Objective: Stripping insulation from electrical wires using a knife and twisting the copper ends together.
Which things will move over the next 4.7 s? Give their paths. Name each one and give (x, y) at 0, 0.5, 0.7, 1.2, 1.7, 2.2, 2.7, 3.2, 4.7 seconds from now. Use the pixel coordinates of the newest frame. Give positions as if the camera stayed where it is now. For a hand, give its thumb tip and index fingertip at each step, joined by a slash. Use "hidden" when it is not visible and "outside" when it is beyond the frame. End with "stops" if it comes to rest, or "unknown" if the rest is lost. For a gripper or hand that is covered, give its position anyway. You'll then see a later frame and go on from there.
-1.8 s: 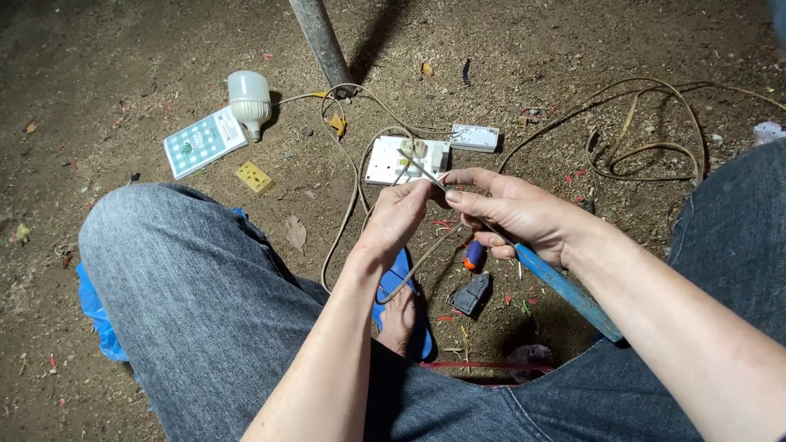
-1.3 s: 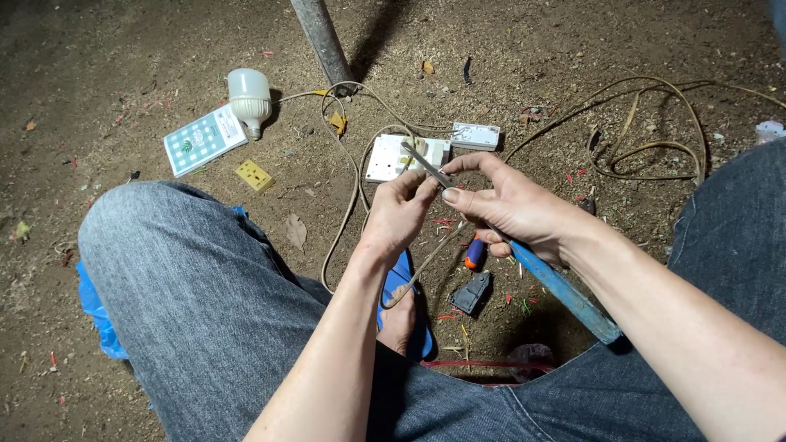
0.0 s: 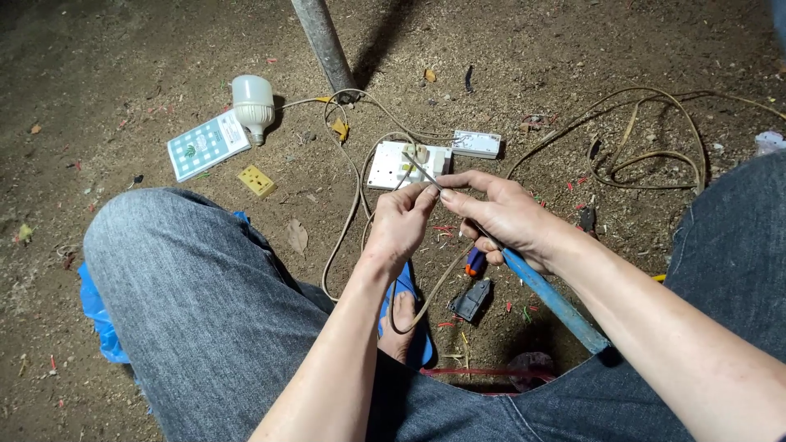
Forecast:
blue-handled knife: (513, 260) (510, 268) (520, 250) (523, 254) (521, 259) (516, 260) (520, 251) (522, 257) (503, 274)
right hand: (446, 190)/(444, 183) (445, 196)/(446, 176) (460, 170)/(465, 161) (452, 183)/(452, 166) (451, 189)/(446, 174) (445, 194)/(446, 177) (471, 175)/(477, 157) (450, 191)/(447, 173) (447, 197)/(450, 176)

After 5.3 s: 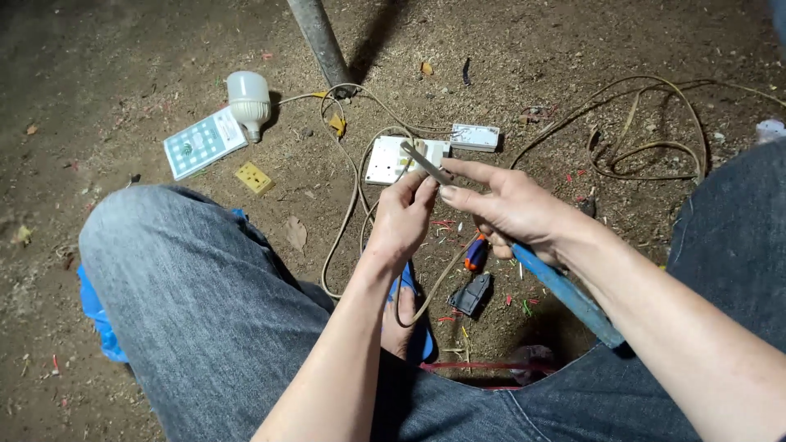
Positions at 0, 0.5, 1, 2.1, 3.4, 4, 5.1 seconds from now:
blue-handled knife: (522, 253) (515, 267) (508, 277) (519, 264) (512, 275) (510, 271) (508, 266)
left hand: (432, 183)/(445, 175) (426, 185)/(443, 195) (429, 190)/(441, 185) (432, 185)/(448, 184) (430, 198)/(450, 197) (437, 205)/(450, 194) (432, 194)/(450, 201)
right hand: (445, 193)/(452, 164) (439, 203)/(440, 176) (442, 202)/(439, 180) (440, 208)/(447, 167) (444, 206)/(448, 184) (450, 200)/(454, 187) (439, 201)/(448, 179)

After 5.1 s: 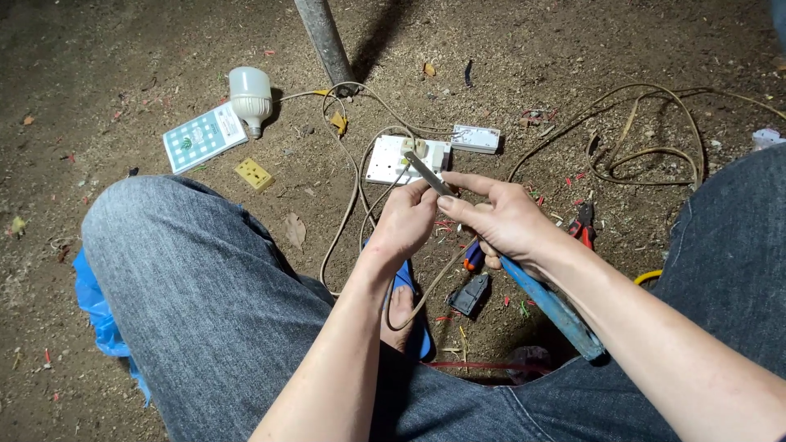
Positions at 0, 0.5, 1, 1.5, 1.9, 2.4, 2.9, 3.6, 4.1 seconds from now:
blue-handled knife: (510, 265) (509, 263) (526, 255) (553, 243) (536, 251) (519, 260) stops
long beige electrical cable: (434, 284) (432, 285) (433, 284) (437, 285) (434, 282) (433, 278) (435, 278) (493, 163) (503, 156)
left hand: (434, 193)/(452, 200) (440, 198)/(458, 191) (447, 196)/(462, 199) (435, 193)/(456, 200) (434, 188)/(438, 209) (431, 196)/(447, 196) stops
right hand: (442, 200)/(451, 179) (451, 193)/(454, 179) (476, 168)/(485, 187) (523, 154)/(516, 173) (491, 157)/(469, 180) (460, 179)/(446, 180) (471, 169)/(464, 181) (455, 191)/(456, 179) (451, 191)/(458, 173)

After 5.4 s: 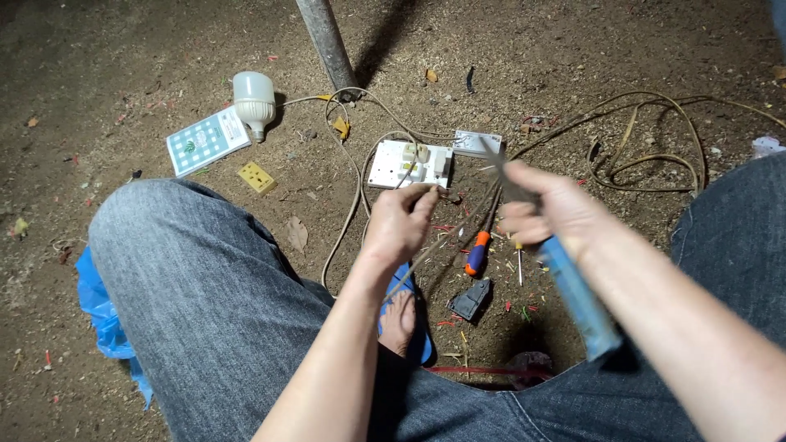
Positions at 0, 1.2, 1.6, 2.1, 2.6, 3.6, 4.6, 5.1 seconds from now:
blue-handled knife: (551, 250) (528, 266) (503, 279) (519, 292) (516, 287) (508, 285) (500, 295) (501, 295)
long beige electrical cable: (424, 255) (429, 283) (458, 282) (489, 277) (489, 270) (481, 278) (473, 288) (472, 286)
left hand: (440, 199)/(442, 194) (432, 189)/(434, 186) (450, 184)/(449, 182) (464, 185)/(476, 187) (452, 179)/(459, 179) (462, 172)/(431, 174) (443, 205)/(427, 199) (441, 209)/(434, 203)
right hand: (507, 155)/(510, 178) (487, 177)/(478, 192) (463, 223)/(488, 212) (481, 238)/(492, 232) (476, 229)/(488, 230) (463, 229)/(469, 234) (459, 247)/(473, 240) (458, 244)/(468, 240)

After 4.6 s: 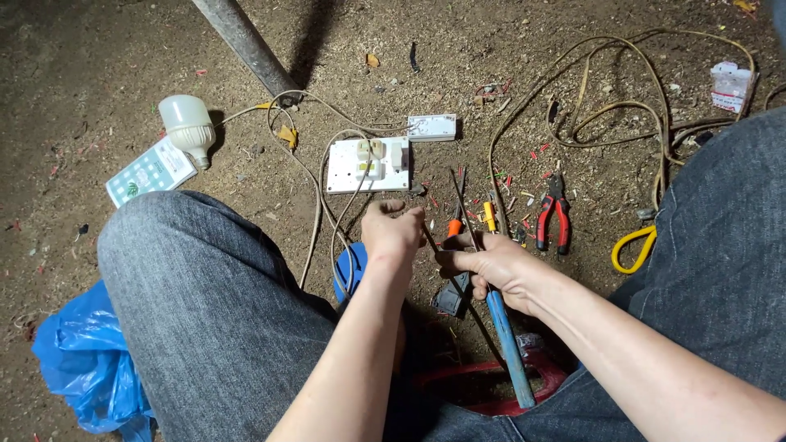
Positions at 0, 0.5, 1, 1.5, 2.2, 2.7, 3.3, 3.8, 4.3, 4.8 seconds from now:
long beige electrical cable: (465, 295) (464, 295) (464, 294) (468, 293) (471, 286) (477, 289) (477, 300) (481, 302) (487, 303) (487, 299)
left hand: (419, 214)/(401, 210) (417, 221)/(408, 215) (403, 217)/(388, 218) (412, 222)/(424, 224) (403, 209)/(406, 221) (424, 206)/(420, 212) (416, 202)/(420, 203) (412, 199)/(416, 193) (410, 197)/(414, 195) (411, 197)/(408, 180)
right hand: (442, 258)/(456, 243) (440, 258)/(451, 246) (439, 263)/(444, 251) (441, 263)/(450, 250) (451, 244)/(461, 235) (450, 241)/(463, 229) (445, 239)/(453, 229) (444, 241)/(448, 233) (446, 239)/(447, 236) (458, 234)/(449, 232)

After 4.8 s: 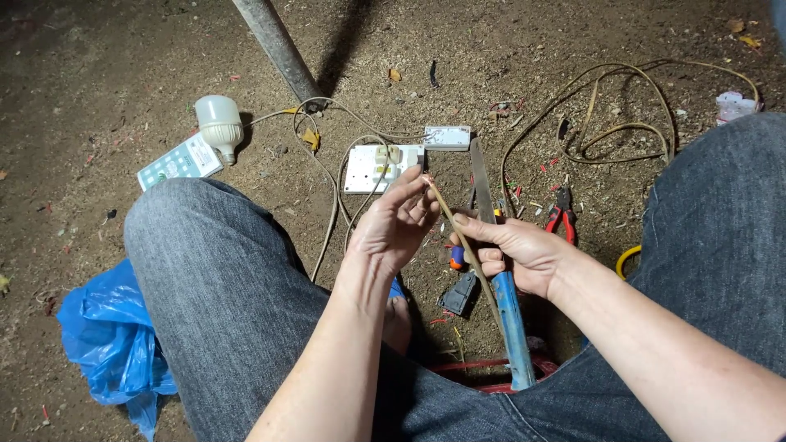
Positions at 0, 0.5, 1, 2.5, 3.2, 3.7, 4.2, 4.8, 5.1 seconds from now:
blue-handled knife: (502, 276) (503, 279) (505, 275) (499, 268) (489, 271) (488, 272) (505, 256) (501, 239) (501, 237)
long beige electrical cable: (484, 282) (485, 280) (489, 279) (326, 197) (325, 202) (351, 256) (370, 279) (365, 268) (365, 269)
left hand: (420, 180)/(417, 168) (423, 175)/(418, 154) (422, 172)/(427, 167) (429, 183)/(436, 182) (432, 202)/(442, 196) (435, 206)/(444, 203) (434, 196)/(441, 196) (448, 195)/(452, 192) (448, 195)/(453, 193)
right hand: (461, 219)/(453, 219) (467, 223)/(457, 233) (473, 212)/(466, 231) (452, 188)/(445, 181) (441, 194)/(454, 184) (436, 200)/(454, 189) (450, 192)/(461, 191) (461, 183)/(470, 184) (462, 183)/(472, 186)

